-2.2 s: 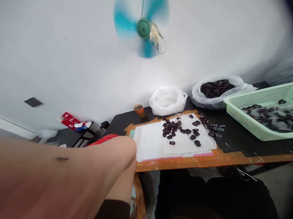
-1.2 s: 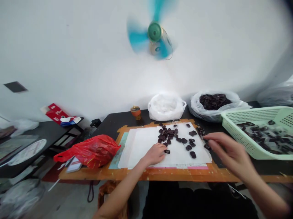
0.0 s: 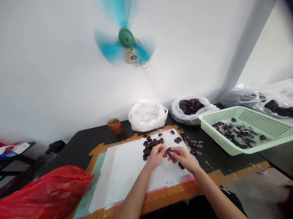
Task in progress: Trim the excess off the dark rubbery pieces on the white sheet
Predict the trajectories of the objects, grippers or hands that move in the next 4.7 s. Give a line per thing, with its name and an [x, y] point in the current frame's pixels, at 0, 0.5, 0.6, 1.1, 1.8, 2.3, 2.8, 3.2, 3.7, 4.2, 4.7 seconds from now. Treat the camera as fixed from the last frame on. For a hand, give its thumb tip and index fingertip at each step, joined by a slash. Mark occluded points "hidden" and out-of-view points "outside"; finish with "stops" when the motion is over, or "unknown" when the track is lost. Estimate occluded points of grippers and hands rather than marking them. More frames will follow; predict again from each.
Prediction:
dark rubbery piece: [169, 151] [169, 153] [169, 153] [176, 148] [193, 151] hidden hidden hidden hidden hidden hidden
bunch of dark pieces with clear tabs: [191, 143] [191, 143] [191, 143] [191, 143] [191, 143] [188, 139] [192, 137] [228, 123] hidden hidden hidden
dark rubbery piece: hidden hidden hidden hidden hidden hidden hidden hidden [169, 153] [166, 151] [164, 150]
left hand: [167, 147]/[166, 152] [166, 148]/[166, 153] [167, 149]/[167, 154] [172, 154]/[170, 152] [171, 157]/[177, 154] [170, 156]/[175, 153] [171, 156]/[175, 154] [171, 156]/[176, 154] [170, 157]/[172, 153] [170, 153]/[170, 150] [166, 150]/[164, 148]
right hand: [169, 152]/[168, 156] [169, 155]/[168, 159] [169, 154]/[169, 160] [178, 153]/[175, 151] [194, 151]/[193, 151] [188, 144]/[186, 135] [190, 137]/[192, 139] [220, 120]/[232, 115] [188, 155]/[188, 153] [191, 152]/[189, 151] [190, 142]/[187, 138]

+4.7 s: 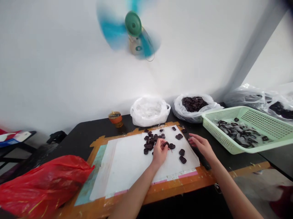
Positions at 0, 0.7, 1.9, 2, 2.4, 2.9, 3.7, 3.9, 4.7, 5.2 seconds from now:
dark rubbery piece: [165, 145] [159, 137] [162, 132] [162, 134] [164, 134] stops
left hand: [167, 145]/[165, 143] [160, 139]/[159, 134] [164, 135]/[162, 130] [163, 134]/[162, 130] [164, 134]/[164, 133] stops
right hand: [192, 138]/[189, 135] [171, 129]/[171, 130] [168, 132]/[168, 135] [168, 133]/[167, 135] [166, 133]/[167, 136] [166, 133]/[169, 137] [167, 134]/[166, 135] [168, 133]/[167, 130] [167, 133]/[168, 130] [167, 134]/[165, 132]

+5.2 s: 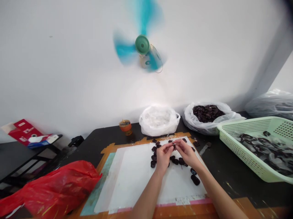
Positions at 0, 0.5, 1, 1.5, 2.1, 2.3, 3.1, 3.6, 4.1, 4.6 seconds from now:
left hand: [173, 146]/[173, 144] [169, 144]/[171, 144] [171, 145]/[170, 143] [172, 146]/[173, 144] [171, 146]/[172, 146] [171, 146]/[171, 145] [165, 143]/[165, 144] [169, 145]/[167, 143] [169, 146]/[168, 149] [169, 147]/[170, 149]
right hand: [176, 147]/[174, 144] [175, 147]/[175, 147] [174, 147]/[175, 148] [176, 147]/[174, 142] [173, 151]/[173, 148] stops

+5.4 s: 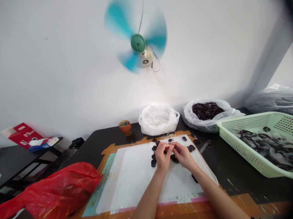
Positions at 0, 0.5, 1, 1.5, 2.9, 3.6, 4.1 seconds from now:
right hand: [172, 148]/[169, 145] [174, 149]/[170, 139] [173, 147]/[172, 144] [173, 149]/[171, 143] [174, 145]/[176, 149] [175, 145]/[174, 143] [174, 144]/[173, 143]

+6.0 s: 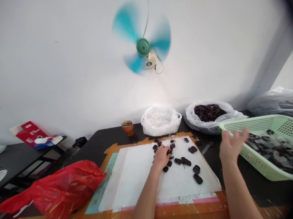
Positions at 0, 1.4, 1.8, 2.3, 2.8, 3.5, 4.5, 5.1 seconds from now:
dark rubbery piece: [168, 151] [170, 145] [170, 146] [171, 146] [173, 146] [174, 146] [175, 146] [176, 145]
left hand: [170, 155]/[172, 151] [171, 146]/[170, 142] [169, 145]/[170, 141] [171, 144]/[172, 144] [173, 145]/[174, 143] [173, 146]/[173, 143] [176, 147]/[175, 146] [176, 146]/[176, 145]

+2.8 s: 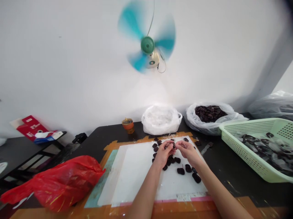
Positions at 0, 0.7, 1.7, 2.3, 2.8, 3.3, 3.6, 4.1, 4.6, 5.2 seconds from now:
left hand: [173, 145]/[174, 142] [173, 145]/[173, 142] [176, 146]/[174, 146] [176, 145]/[176, 144] [178, 147]/[176, 145] [177, 147]/[175, 145] [175, 145]/[175, 145] [174, 145]/[175, 147] [168, 141]/[168, 144] [175, 145]/[174, 146]
right hand: [176, 145]/[176, 147] [178, 145]/[178, 146] [179, 145]/[178, 144] [179, 145]/[178, 143] [179, 145]/[178, 141] [178, 145]/[177, 141] [178, 146]/[175, 143] [176, 150]/[176, 147] stops

